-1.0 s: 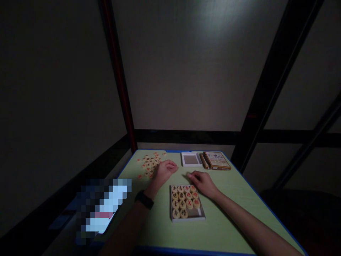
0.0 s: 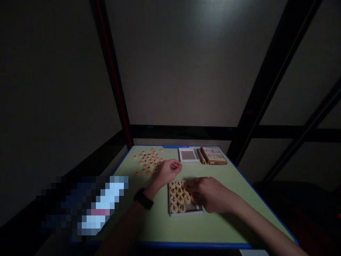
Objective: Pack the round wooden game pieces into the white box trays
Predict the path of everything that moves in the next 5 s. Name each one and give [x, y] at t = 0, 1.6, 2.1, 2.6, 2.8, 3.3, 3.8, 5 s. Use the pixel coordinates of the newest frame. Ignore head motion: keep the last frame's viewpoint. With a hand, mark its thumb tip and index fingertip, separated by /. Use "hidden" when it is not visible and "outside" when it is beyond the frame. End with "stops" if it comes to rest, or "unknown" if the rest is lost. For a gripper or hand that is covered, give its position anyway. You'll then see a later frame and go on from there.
left hand: [180, 168]/[181, 167] [192, 207]/[189, 190] [194, 207]/[193, 193] unknown
right hand: [199, 200]/[194, 200] [179, 166]/[180, 166] [173, 167]/[173, 167] [174, 160]/[172, 160] [173, 160]/[168, 158] [171, 168]/[169, 166] [178, 163]/[176, 164] [159, 168]/[157, 170]

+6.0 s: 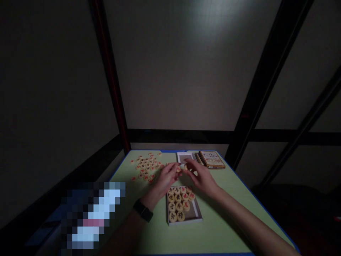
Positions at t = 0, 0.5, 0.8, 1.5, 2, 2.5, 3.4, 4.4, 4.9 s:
round wooden game piece: [183, 168] [190, 178] hidden hidden hidden hidden hidden hidden hidden
round wooden game piece: [178, 170] [179, 171] [182, 171] [183, 173] [183, 173] [184, 175] hidden hidden hidden
left hand: [182, 167]/[181, 168] [182, 169]/[182, 168] [183, 171]/[183, 169] [185, 173]/[185, 170] [186, 173]/[186, 170] [187, 173]/[187, 173] [182, 166]/[181, 171] [179, 165]/[177, 165] [143, 179]/[148, 179]
right hand: [185, 172]/[181, 163] [190, 183]/[187, 180] [196, 211]/[189, 203] [197, 205]/[187, 201] [197, 196]/[192, 196] [193, 190]/[189, 188] [201, 209]/[191, 205] [195, 183]/[194, 185] [191, 177]/[190, 180]

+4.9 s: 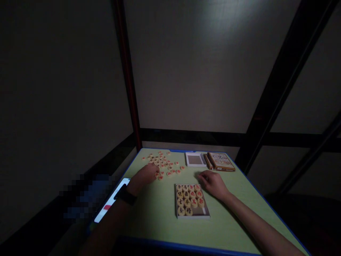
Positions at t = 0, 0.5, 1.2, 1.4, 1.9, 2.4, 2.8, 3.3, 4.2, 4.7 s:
round wooden game piece: hidden hidden hidden hidden [194, 174] [197, 175] [200, 174] [204, 208] hidden hidden
left hand: [153, 175]/[158, 176] [155, 171]/[158, 172] [161, 166]/[164, 165] [164, 165]/[166, 164] [193, 177]/[196, 173] [197, 180]/[194, 173] [196, 179]/[192, 171] [193, 179]/[192, 172] [192, 180]/[192, 174] [193, 182]/[193, 175]
right hand: [199, 176]/[198, 179] [198, 178]/[198, 181] [198, 179]/[197, 182] [198, 178]/[197, 182] [195, 176]/[192, 171] [196, 180]/[194, 171] [198, 175]/[195, 172] [205, 203]/[202, 210] [206, 212]/[201, 218] [208, 215]/[204, 222]

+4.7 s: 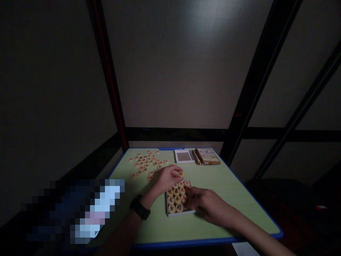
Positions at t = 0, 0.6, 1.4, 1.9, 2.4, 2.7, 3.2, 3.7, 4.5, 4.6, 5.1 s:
round wooden game piece: [180, 173] [184, 183] hidden hidden hidden hidden hidden hidden hidden hidden hidden
left hand: [182, 179]/[182, 172] [187, 193]/[186, 183] [186, 205]/[186, 194] [182, 196]/[183, 191] [173, 180]/[174, 178] [152, 163]/[154, 163] [151, 173]/[153, 173] unknown
right hand: [198, 208]/[194, 216] [193, 191]/[182, 187] [194, 213]/[190, 206] [193, 218]/[188, 210] [194, 221]/[191, 214] [195, 220]/[192, 214] [190, 197]/[186, 191] [187, 176]/[189, 180] [186, 177]/[190, 181] [186, 177]/[189, 181] [186, 179]/[191, 184]

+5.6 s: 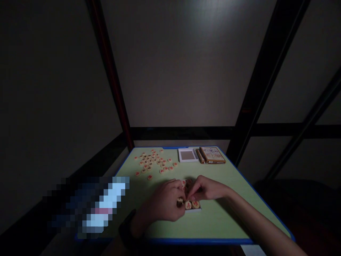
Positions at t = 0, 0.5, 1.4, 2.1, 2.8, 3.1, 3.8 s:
left hand: [185, 208]/[185, 207] [181, 209]/[182, 210] [163, 185]/[167, 186] [148, 177]/[154, 176] [188, 202]/[191, 201] [189, 202]/[186, 197] [177, 221]/[176, 179]
right hand: [190, 202]/[186, 202] [192, 201]/[190, 206] [191, 201]/[190, 206] [190, 195]/[191, 200] [189, 177]/[196, 184] [188, 179]/[195, 186] [198, 162]/[198, 166]

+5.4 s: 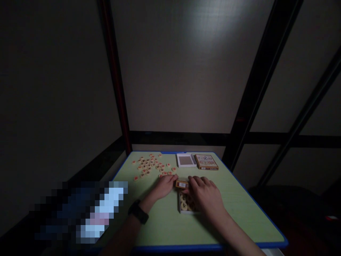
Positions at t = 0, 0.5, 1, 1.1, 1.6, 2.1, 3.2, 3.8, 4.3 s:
illustrated box lid: [189, 183] [193, 189] [193, 197] [192, 198] [194, 199] [194, 198] [193, 192] [196, 182] [191, 176]
empty white box tray: [186, 161] [186, 161] [186, 161] [186, 161] [186, 161] [186, 161] [186, 161] [186, 160] [178, 159]
left hand: [179, 175]/[178, 184] [181, 179]/[179, 189] [184, 192]/[183, 185] [184, 204]/[183, 185] [183, 211]/[184, 187] [182, 212]/[184, 187] [185, 186]/[182, 180] [181, 168]/[183, 168] [170, 172]/[171, 174]
right hand: [186, 190]/[189, 182] [196, 199]/[194, 189] [199, 210]/[193, 206] [202, 204]/[196, 201] [205, 190]/[204, 184] [203, 196]/[202, 185] [202, 196]/[201, 182] [200, 192]/[199, 175] [196, 186]/[193, 176]

